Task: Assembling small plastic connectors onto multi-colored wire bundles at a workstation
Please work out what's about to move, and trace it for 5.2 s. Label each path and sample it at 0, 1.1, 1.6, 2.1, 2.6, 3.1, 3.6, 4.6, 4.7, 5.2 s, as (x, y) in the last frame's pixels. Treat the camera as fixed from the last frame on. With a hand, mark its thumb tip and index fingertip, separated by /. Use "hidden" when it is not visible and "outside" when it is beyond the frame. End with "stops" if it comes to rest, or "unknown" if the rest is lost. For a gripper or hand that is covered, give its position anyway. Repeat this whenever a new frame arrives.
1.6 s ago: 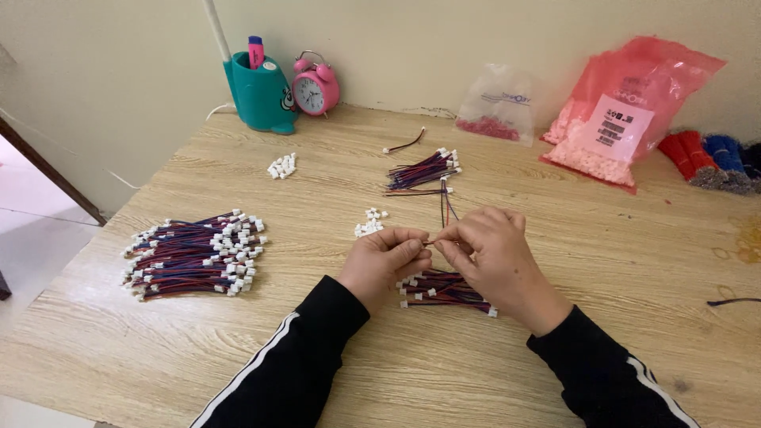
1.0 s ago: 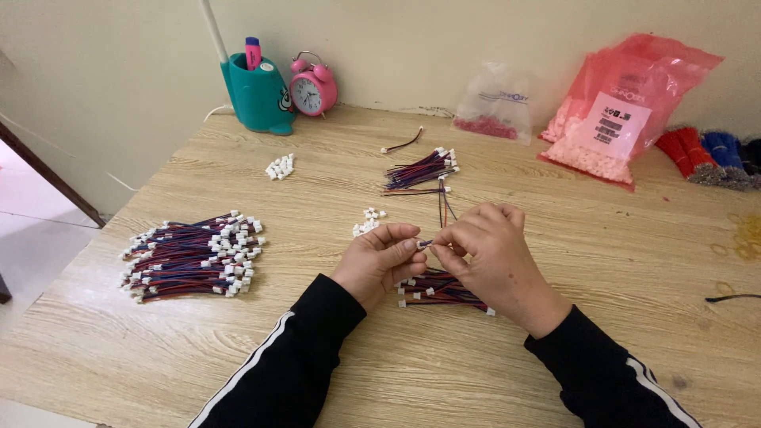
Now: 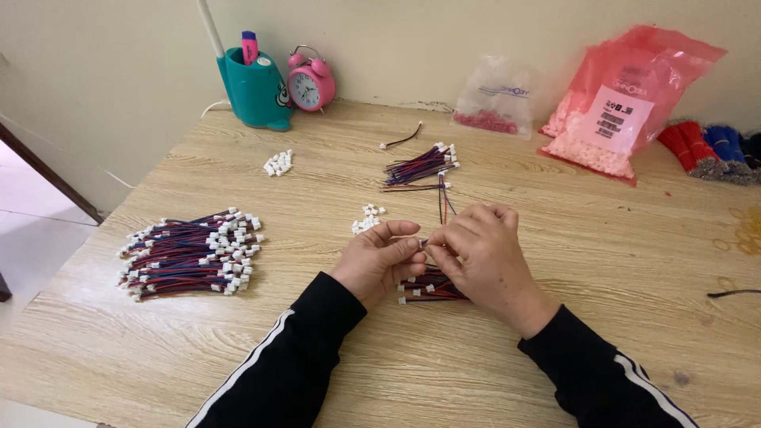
three-wire cable with white plug: (433, 243) (436, 259) stops
three-wire cable with white plug: (442, 196) (445, 194) (431, 215) (422, 244) (436, 242) (435, 236) (439, 236) (425, 233) stops
left hand: (415, 243)/(415, 233) (419, 262)/(429, 257) (414, 221)/(418, 211) (434, 243)/(441, 237) (436, 247)/(438, 241) (427, 241)/(428, 244) (411, 244)/(414, 248) (420, 236)/(417, 235) (420, 234)/(418, 236) (417, 228)/(416, 231)
right hand: (429, 246)/(432, 246) (447, 197)/(461, 204) (443, 223)/(445, 235) (442, 216)/(441, 206) (438, 225)/(437, 226) (441, 221)/(442, 229) (442, 228)/(444, 206) (438, 232)/(437, 245) stops

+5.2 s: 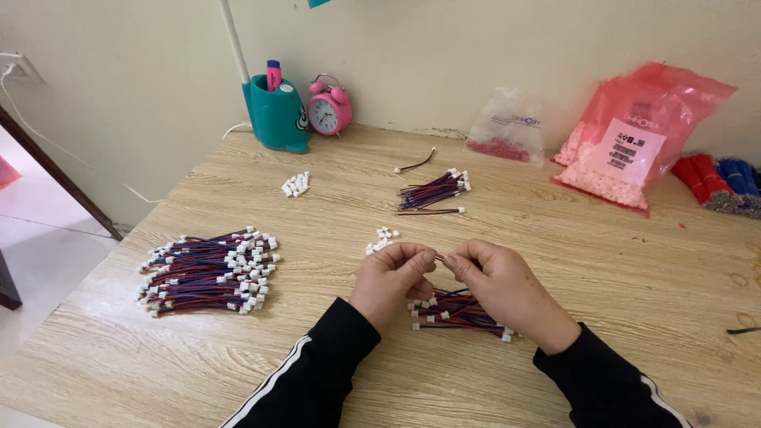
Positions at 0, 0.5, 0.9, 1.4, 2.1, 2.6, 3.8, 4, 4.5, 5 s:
small white plastic connector: hidden hidden hidden hidden hidden hidden (395, 271) (396, 269) (426, 261) (429, 264)
left hand: (432, 254)/(431, 256) (430, 252)/(429, 255) (435, 253)/(435, 249) (434, 263)/(436, 257) (430, 258)/(432, 261) (423, 251)/(433, 257) (390, 277)/(387, 273) (394, 269)/(391, 262) (422, 258)/(428, 256) (423, 256)/(432, 259)
right hand: (452, 255)/(449, 268) (453, 249)/(449, 257) (445, 259)/(440, 264) (451, 257)/(448, 262) (450, 260)/(445, 264) (452, 261)/(450, 263) (448, 274)/(444, 276) stops

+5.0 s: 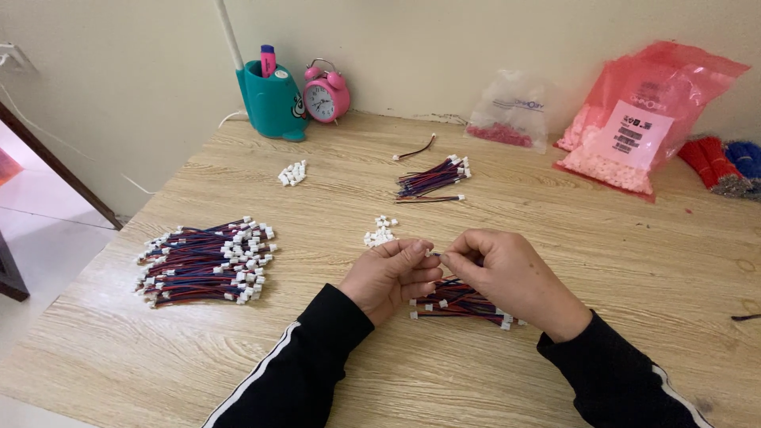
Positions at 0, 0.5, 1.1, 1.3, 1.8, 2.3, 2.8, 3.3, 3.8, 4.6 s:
left hand: (422, 244)/(431, 247) (423, 244)/(432, 248) (421, 244)/(432, 249) (421, 245)/(433, 249) (426, 248)/(432, 254) (428, 247)/(432, 253) (418, 240)/(422, 242) stops
right hand: (448, 259)/(448, 264) (450, 256)/(450, 265) (450, 256)/(449, 265) (448, 259)/(449, 266) (448, 262)/(448, 267) (446, 254)/(443, 262) (430, 271)/(432, 270) (444, 254)/(451, 259) (443, 253)/(448, 259) (439, 257)/(445, 256)

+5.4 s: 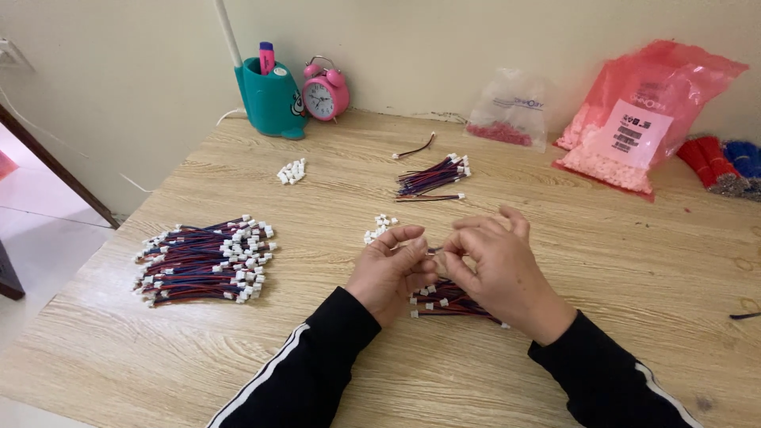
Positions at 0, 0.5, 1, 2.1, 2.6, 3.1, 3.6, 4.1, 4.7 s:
three-wire cable with white plug: (441, 248) (441, 245) (444, 247) (467, 267) stops
three-wire cable with white plug: (430, 199) (430, 199) (430, 199) (430, 199) (433, 198) (466, 197) (473, 232) (462, 239) (460, 236)
left hand: (423, 241)/(421, 234) (423, 239)/(423, 232) (423, 241)/(424, 234) (437, 253)/(433, 247) (433, 256)/(435, 254) (443, 220)/(442, 196) (453, 235)/(456, 234) (442, 240)/(446, 243) (447, 237)/(444, 234)
right hand: (443, 254)/(448, 256) (444, 253)/(447, 256) (444, 255)/(450, 258) (482, 197)/(483, 199) (462, 201)/(468, 202) (495, 200)/(497, 198) (496, 240)/(489, 232) (473, 233)/(469, 221) (471, 235)/(469, 245)

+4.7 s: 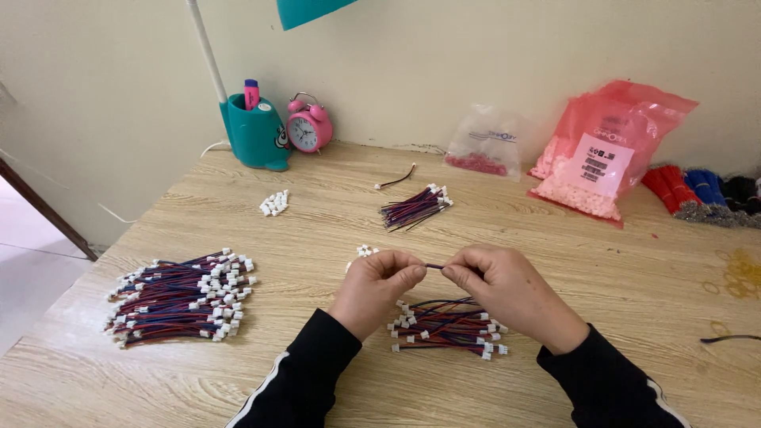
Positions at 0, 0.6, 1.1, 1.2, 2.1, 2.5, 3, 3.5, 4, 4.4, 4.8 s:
small white plastic connector: hidden hidden hidden (372, 268) (416, 266) (422, 270) (423, 271) stops
left hand: (425, 268)/(423, 265) (425, 267)/(428, 270) (360, 249)/(361, 245) (367, 271)/(369, 263) (412, 268)/(413, 258) (418, 275)/(422, 263) stops
right hand: (447, 266)/(446, 277) (443, 271)/(436, 270) (446, 267)/(443, 270) (445, 267)/(444, 272) (442, 274)/(441, 276) (442, 276)/(442, 280) stops

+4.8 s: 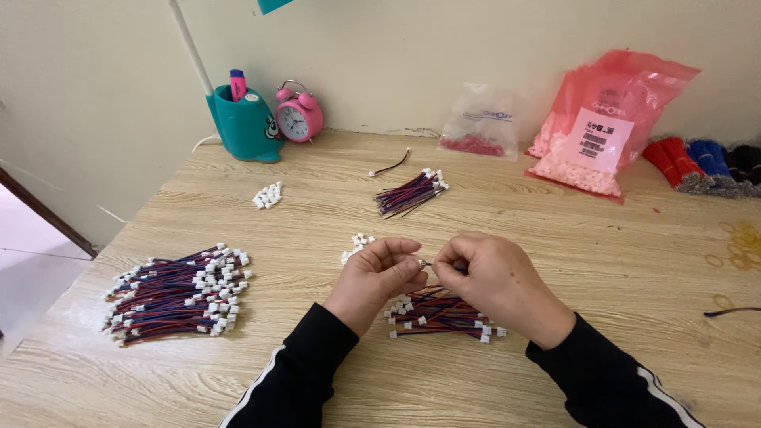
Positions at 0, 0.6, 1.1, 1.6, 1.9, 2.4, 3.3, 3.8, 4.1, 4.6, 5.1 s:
three-wire cable with white plug: (435, 265) (432, 267) (427, 259) (432, 260) (431, 258) (431, 262) (425, 260) (446, 278) stops
bunch of wires with plugs on one end: (411, 193) (411, 193) (411, 193) (411, 193) (411, 193) (411, 193) (411, 193) (411, 193) (408, 193) (436, 204) (436, 204)
left hand: (416, 265)/(417, 248) (418, 265)/(419, 249) (407, 257)/(413, 249) (411, 261)/(418, 254) (410, 258)/(418, 253) (412, 261)/(419, 254) (412, 259)/(417, 253) (411, 271)/(417, 271) (417, 274)/(423, 273) (411, 270)/(417, 269) (406, 261)/(411, 253)
right hand: (437, 265)/(442, 271) (432, 262)/(430, 269) (417, 277)/(414, 276) (431, 263)/(434, 265) (432, 264)/(436, 267) (431, 264)/(436, 267) (419, 258)/(426, 261) (455, 190)/(453, 187) (436, 186)/(406, 170) (481, 198)/(475, 181) (479, 221)/(478, 220)

